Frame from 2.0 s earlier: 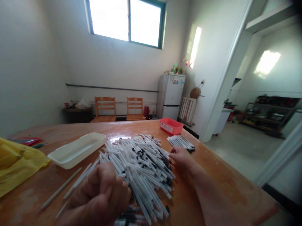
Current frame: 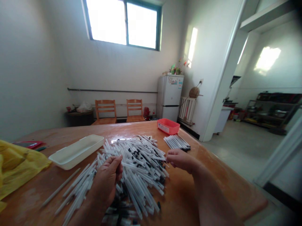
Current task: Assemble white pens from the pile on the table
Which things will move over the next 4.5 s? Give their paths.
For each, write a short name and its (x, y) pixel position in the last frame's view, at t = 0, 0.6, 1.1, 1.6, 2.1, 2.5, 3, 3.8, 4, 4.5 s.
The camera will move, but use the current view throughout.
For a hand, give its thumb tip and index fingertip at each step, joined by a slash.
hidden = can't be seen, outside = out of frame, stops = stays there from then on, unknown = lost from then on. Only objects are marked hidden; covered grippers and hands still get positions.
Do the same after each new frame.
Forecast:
white pen barrel: (159, 159) (149, 161) (135, 162) (133, 162) (133, 162) (133, 163) (132, 162) stops
left hand: (123, 156)/(120, 165) (140, 164)/(141, 164) (134, 159)/(136, 160) (134, 159)/(135, 159) (133, 160)/(135, 161) (134, 160)/(135, 162) (133, 159)/(135, 161) stops
right hand: (168, 161)/(168, 163) (159, 163)/(160, 164) (168, 160)/(168, 159) (171, 170)/(170, 169) (171, 166)/(171, 169) (172, 169)/(171, 168) (171, 165)/(172, 167) (168, 177)/(170, 175) (169, 175)/(169, 175) (167, 158)/(169, 159)

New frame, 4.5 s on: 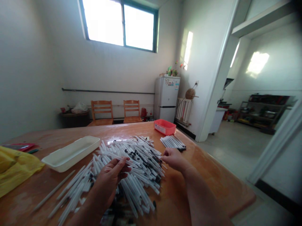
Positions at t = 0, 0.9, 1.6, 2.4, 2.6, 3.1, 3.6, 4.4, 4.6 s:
white pen barrel: (126, 162) (138, 169) (140, 170) (140, 173) (142, 174) (142, 172) (137, 172) stops
thin black ink refill: (159, 157) (160, 150) (160, 153) (159, 156) (159, 157) (152, 159) hidden hidden hidden
left hand: (127, 158)/(129, 161) (141, 175)/(144, 169) (141, 175)/(143, 171) (142, 177)/(144, 176) (144, 179)/(145, 182) (144, 178)/(145, 183) (142, 175)/(143, 176) stops
right hand: (163, 158)/(164, 159) (173, 139)/(178, 146) (172, 140)/(178, 147) (169, 142)/(175, 148) (168, 141)/(173, 148) (159, 148)/(161, 157) (167, 158)/(165, 158) (163, 163)/(160, 162) (162, 163)/(160, 162)

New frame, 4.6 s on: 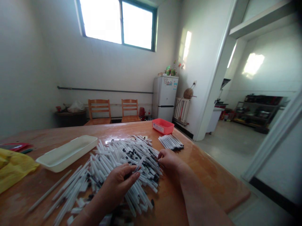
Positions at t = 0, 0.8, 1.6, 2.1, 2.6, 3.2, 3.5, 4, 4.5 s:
white pen barrel: (136, 170) (141, 168) (143, 170) (143, 171) (143, 171) (141, 170) stops
left hand: (140, 174)/(140, 177) (142, 175)/(143, 179) (142, 178)/(143, 184) (142, 179)/(143, 184) (143, 179)/(142, 187) (143, 176)/(142, 183) stops
right hand: (161, 162)/(158, 161) (153, 154)/(153, 157) (151, 158)/(153, 163) (150, 160)/(153, 164) (150, 160)/(153, 164) (147, 157)/(150, 163) (147, 159)/(153, 165) (147, 158)/(151, 163) (147, 157)/(151, 163)

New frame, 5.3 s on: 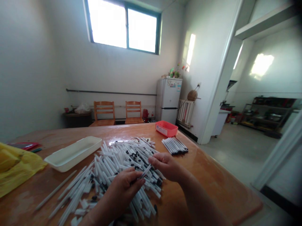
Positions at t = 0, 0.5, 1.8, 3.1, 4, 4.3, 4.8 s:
white pen barrel: (145, 173) (145, 172) (143, 169) (119, 164) (122, 161) stops
left hand: (145, 180)/(143, 187) (144, 180)/(143, 188) (141, 174)/(141, 180) (123, 159)/(123, 160) (120, 157)/(117, 160) (120, 157)/(118, 160) (123, 159)/(121, 161)
right hand: (150, 160)/(158, 168) (151, 157)/(157, 167) (148, 156)/(154, 164) (169, 162)/(169, 161) (142, 163)/(144, 160) (141, 163)/(143, 162) (139, 164)/(140, 164)

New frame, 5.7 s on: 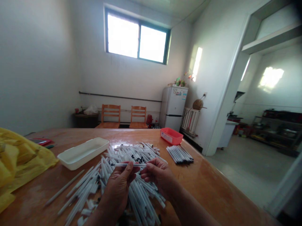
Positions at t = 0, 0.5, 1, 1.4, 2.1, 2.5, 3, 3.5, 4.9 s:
white pen barrel: (131, 165) (130, 163) (145, 166) (149, 163) (175, 156) (173, 156) (171, 155) stops
left hand: (134, 163)/(133, 164) (132, 161)/(132, 162) (136, 169)/(141, 160) (138, 169)/(138, 154) (135, 167)/(133, 157) (134, 167)/(132, 158) (133, 166)/(132, 160) (132, 164)/(130, 161) (141, 168)/(142, 164)
right hand: (148, 164)/(148, 166) (148, 162)/(147, 165) (151, 163)/(150, 173) (152, 165)/(155, 170) (180, 158)/(180, 162) (180, 159)/(181, 161) (176, 159)/(176, 160) (167, 166)/(168, 167) (154, 174)/(153, 174)

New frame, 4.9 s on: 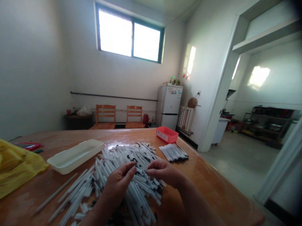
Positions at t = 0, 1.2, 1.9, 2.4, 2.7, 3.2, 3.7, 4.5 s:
white pen barrel: (141, 169) (124, 170) (135, 170) (137, 173) (142, 177) (145, 176) (146, 173) (132, 171)
thin black ink refill: hidden hidden (151, 152) (163, 152) (159, 155) (157, 157) (151, 164) hidden
left hand: (136, 168)/(137, 164) (128, 162)/(128, 166) (137, 170)/(138, 171) (140, 172)/(141, 174) (144, 179)/(146, 179) (145, 181)/(147, 181) (145, 181)/(148, 181) (134, 169)/(136, 169)
right hand: (149, 173)/(149, 173) (152, 176)/(152, 173) (156, 160)/(155, 156) (167, 148)/(163, 148) (166, 148)/(161, 148) (163, 150)/(158, 151) (157, 154)/(150, 155) (152, 171)/(148, 168)

